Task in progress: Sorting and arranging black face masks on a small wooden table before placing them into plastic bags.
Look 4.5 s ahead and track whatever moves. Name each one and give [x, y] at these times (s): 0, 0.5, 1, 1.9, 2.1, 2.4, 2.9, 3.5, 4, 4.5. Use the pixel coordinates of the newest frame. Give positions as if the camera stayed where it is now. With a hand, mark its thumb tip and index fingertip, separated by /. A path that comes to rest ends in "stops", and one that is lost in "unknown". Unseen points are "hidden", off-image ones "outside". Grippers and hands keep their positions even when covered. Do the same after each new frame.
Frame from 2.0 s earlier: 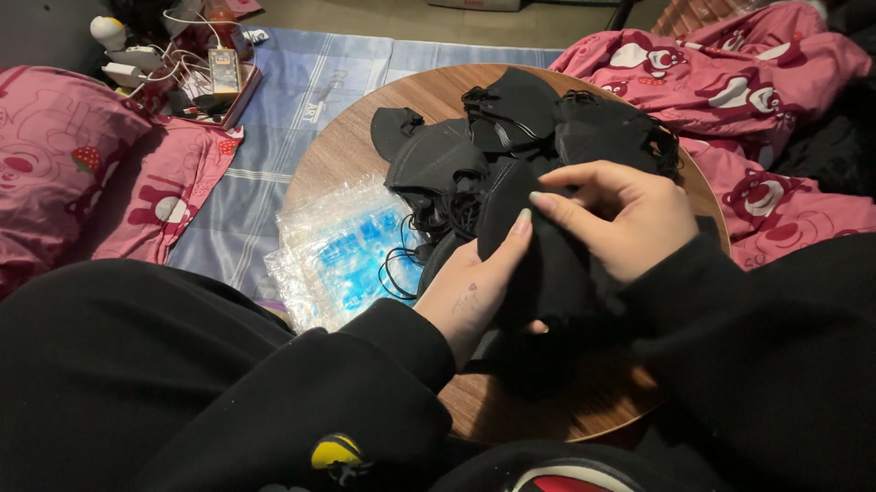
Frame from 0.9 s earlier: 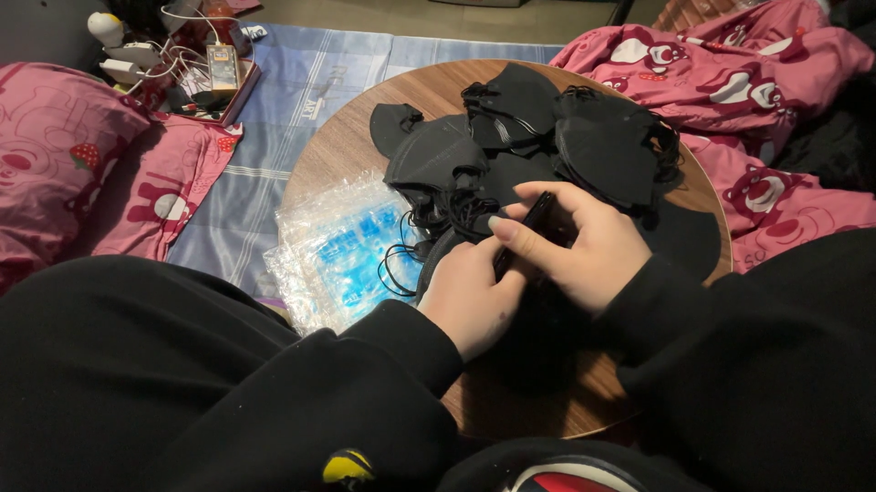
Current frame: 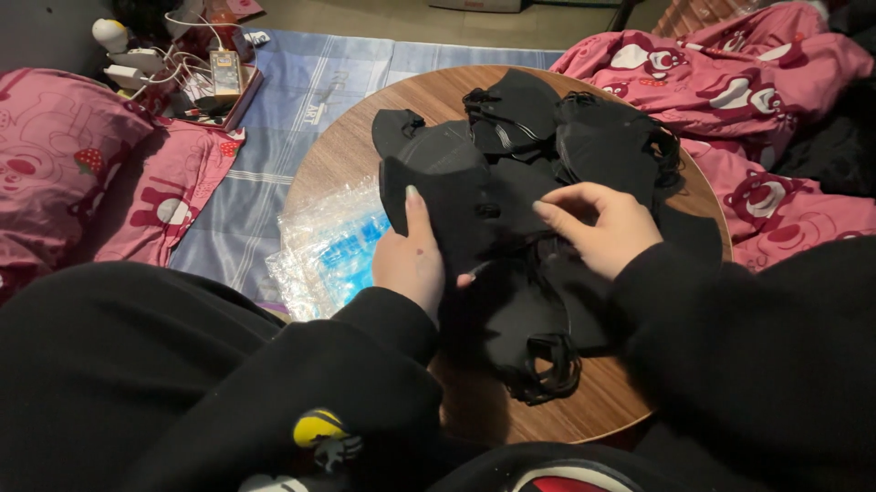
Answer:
stack of black face masks: [445, 219] [465, 231] [470, 235] [487, 229] [514, 242] [525, 241] [517, 249] [474, 222] [477, 225] [481, 226]
black face mask: [580, 290] [580, 290] [581, 291] [560, 215] [543, 235] hidden hidden hidden hidden hidden
left hand: [412, 191]/[440, 223] [435, 197]/[455, 227] [444, 203]/[464, 230] [491, 193]/[521, 239] [531, 200]/[529, 250] [539, 214]/[534, 259] [530, 239]/[524, 272] [451, 192]/[470, 226] [486, 184]/[484, 236] [485, 186]/[488, 240]
right hand: [541, 217]/[552, 205] [559, 233]/[587, 211] [553, 243]/[578, 223] [569, 164]/[571, 143] [531, 186]/[531, 162] [526, 189]/[528, 162] [500, 215]/[483, 175] [550, 220]/[562, 185] [561, 242]/[586, 218] [553, 238]/[582, 215]

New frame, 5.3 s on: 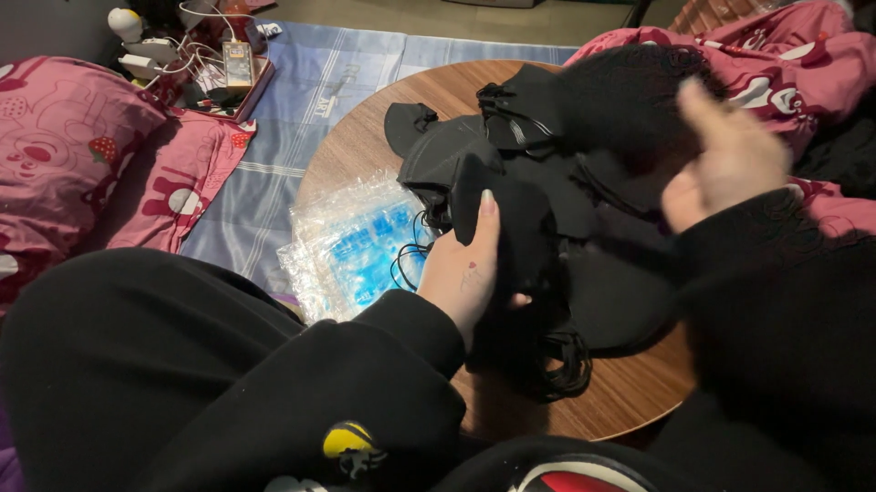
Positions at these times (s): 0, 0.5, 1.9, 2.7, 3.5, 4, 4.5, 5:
stack of black face masks: [506, 230] [526, 235] [524, 241] [498, 229] [503, 234] [529, 241] [536, 249] [532, 255]
black face mask: [627, 109] [558, 231] hidden hidden hidden hidden hidden hidden
black face mask: [619, 290] hidden hidden [590, 290] [620, 157] [547, 237] hidden hidden
left hand: [488, 193]/[508, 234] [540, 188]/[536, 246] [510, 216]/[512, 265] [506, 182]/[498, 237] [487, 196]/[510, 231] [528, 204]/[554, 243] [543, 223]/[555, 256] [538, 259]/[533, 263]
right hand: [693, 92]/[687, 107] [559, 181]/[552, 154] [542, 226]/[531, 158] [563, 236]/[593, 206] [657, 100]/[658, 98] [543, 193]/[535, 159] [536, 201]/[530, 175] [512, 234]/[503, 200]

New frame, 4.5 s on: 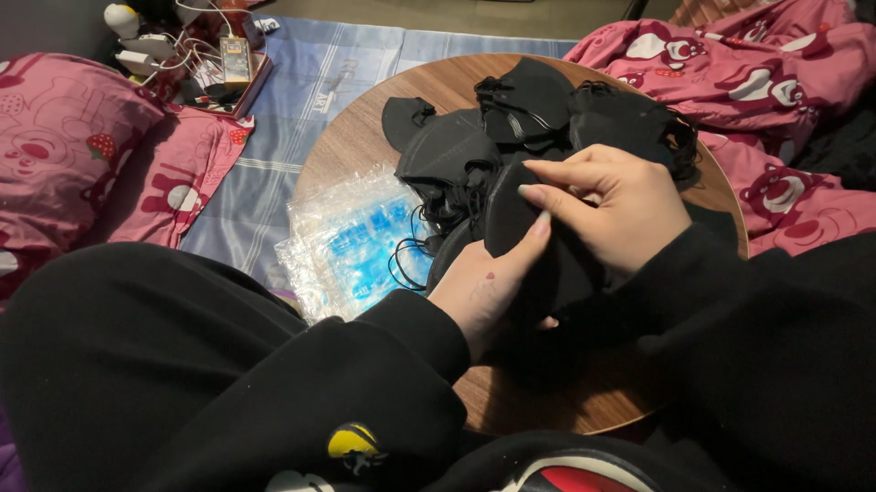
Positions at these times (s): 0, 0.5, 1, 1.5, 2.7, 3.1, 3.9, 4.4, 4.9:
stack of black face masks: [537, 246] [532, 252] [526, 244] [487, 231] [507, 233] [506, 235] [535, 236] [537, 238] [534, 243]
black face mask: [610, 289] [610, 289] [610, 289] [610, 289] [595, 283] [634, 115] [552, 227] hidden hidden
left hand: [543, 219]/[556, 253] [538, 256]/[533, 260] [523, 216]/[529, 260] [488, 175]/[487, 223] [497, 190]/[496, 231] [489, 195]/[510, 232] [547, 194]/[540, 230] [564, 203]/[549, 240] [552, 209]/[550, 252]
right hand: [536, 197]/[530, 171] [512, 231]/[503, 196] [539, 229]/[532, 163] [576, 215]/[593, 185] [566, 222]/[589, 208] [689, 89]/[682, 96] [540, 191]/[535, 163] [536, 197]/[528, 169] [530, 200]/[530, 156]

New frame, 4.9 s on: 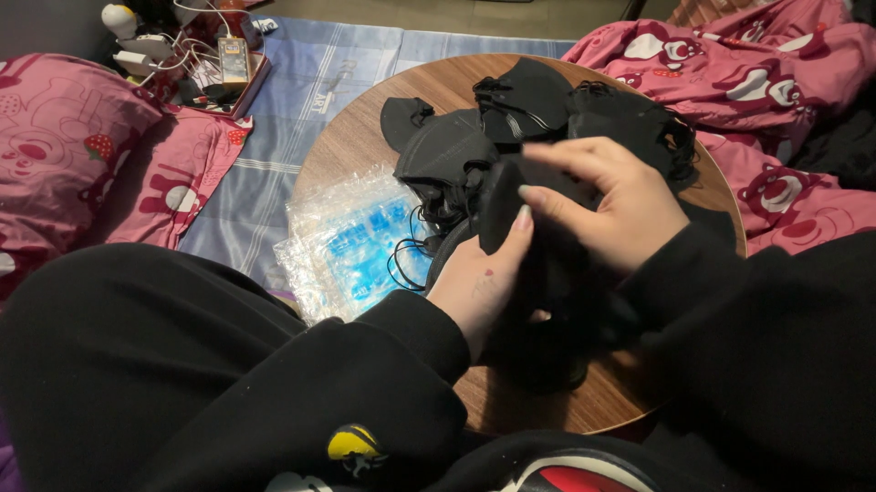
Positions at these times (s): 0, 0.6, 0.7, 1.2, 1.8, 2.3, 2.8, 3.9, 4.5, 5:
stack of black face masks: [531, 243] [524, 246] [522, 238] [479, 224] [499, 234] [500, 232] [507, 235] [533, 236] [540, 243] [534, 250]
black face mask: [607, 290] [607, 290] [607, 290] [607, 290] [596, 284] [597, 146] [631, 129] [548, 227] hidden hidden
left hand: [549, 209]/[548, 251] [525, 229]/[530, 265] [514, 212]/[518, 253] [477, 164]/[474, 219] [488, 183]/[488, 233] [483, 192]/[500, 230] [487, 191]/[508, 226] [540, 206]/[550, 240] [558, 212]/[546, 243] [575, 240]/[557, 272]
right hand: [527, 200]/[527, 155] [519, 224]/[508, 152] [534, 228]/[529, 149] [565, 219]/[593, 189] [564, 232]/[588, 198] [630, 139]/[643, 124] [682, 81]/[687, 78] [544, 188]/[540, 153] [537, 199]/[535, 166] [509, 208]/[490, 187]

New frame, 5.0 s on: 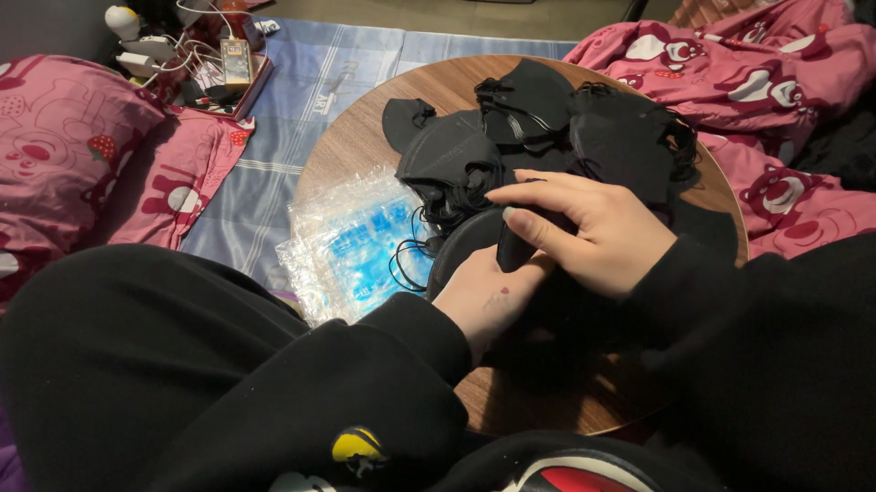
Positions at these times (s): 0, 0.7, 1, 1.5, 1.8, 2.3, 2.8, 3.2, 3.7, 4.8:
stack of black face masks: [534, 253] [514, 236] [536, 251] [562, 226] [560, 228] [562, 229] [558, 223] [511, 233] [545, 243] [544, 270]
clear plastic bag with blue print: [359, 245] [359, 245] [359, 245] [359, 245] [377, 252] [370, 254] [301, 113] [427, 162] [525, 184] [514, 216]
left hand: [575, 243]/[557, 274] [516, 195]/[508, 241] [561, 233]/[537, 267] [381, 207]/[354, 221] [333, 217]/[302, 233] [323, 222]/[294, 233] [282, 137]/[301, 135] [373, 163]/[387, 160] [383, 150]/[417, 155] [497, 222]/[504, 212]
right hand: [509, 211]/[491, 190] [585, 263]/[573, 227] [567, 243]/[553, 206] [579, 167]/[571, 178] [578, 177]/[571, 183] [580, 180]/[574, 184] [587, 169]/[579, 179] [553, 173]/[528, 195] [567, 178]/[562, 191] [541, 229]/[524, 226]

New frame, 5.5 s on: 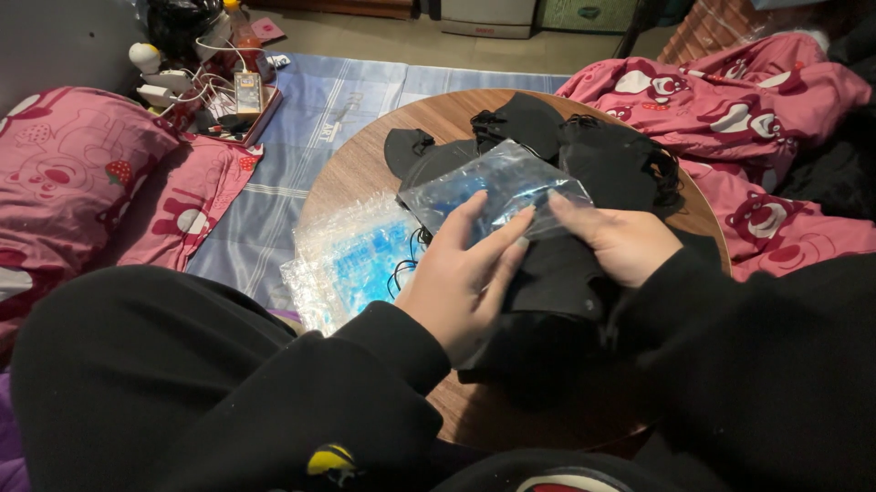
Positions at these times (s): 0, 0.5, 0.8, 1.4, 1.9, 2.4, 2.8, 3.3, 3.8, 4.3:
stack of black face masks: [547, 267] [551, 268] [537, 248] [527, 243] [527, 244] [528, 256] [522, 230] [507, 215] [535, 235] [525, 250]
clear plastic bag with blue print: [493, 205] [491, 203] [496, 204] [513, 229] [544, 238] [562, 247] [543, 217] [525, 197] [532, 207] [526, 230]
left hand: [519, 254]/[531, 206] [517, 254]/[526, 208] [535, 261]/[541, 220] [556, 274]/[566, 230] [571, 300]/[567, 242] [462, 208]/[454, 241] [467, 196]/[477, 229] [526, 220]/[501, 232] [481, 201]/[486, 234] [522, 242]/[504, 253]
right hand: [551, 207]/[563, 215] [559, 218]/[565, 214] [553, 211]/[562, 215] [533, 249]/[530, 240] [536, 244]/[533, 232] [543, 252]/[537, 233] [587, 169]/[561, 178] [541, 198]/[541, 209] [572, 188]/[562, 184] [621, 162]/[603, 177]

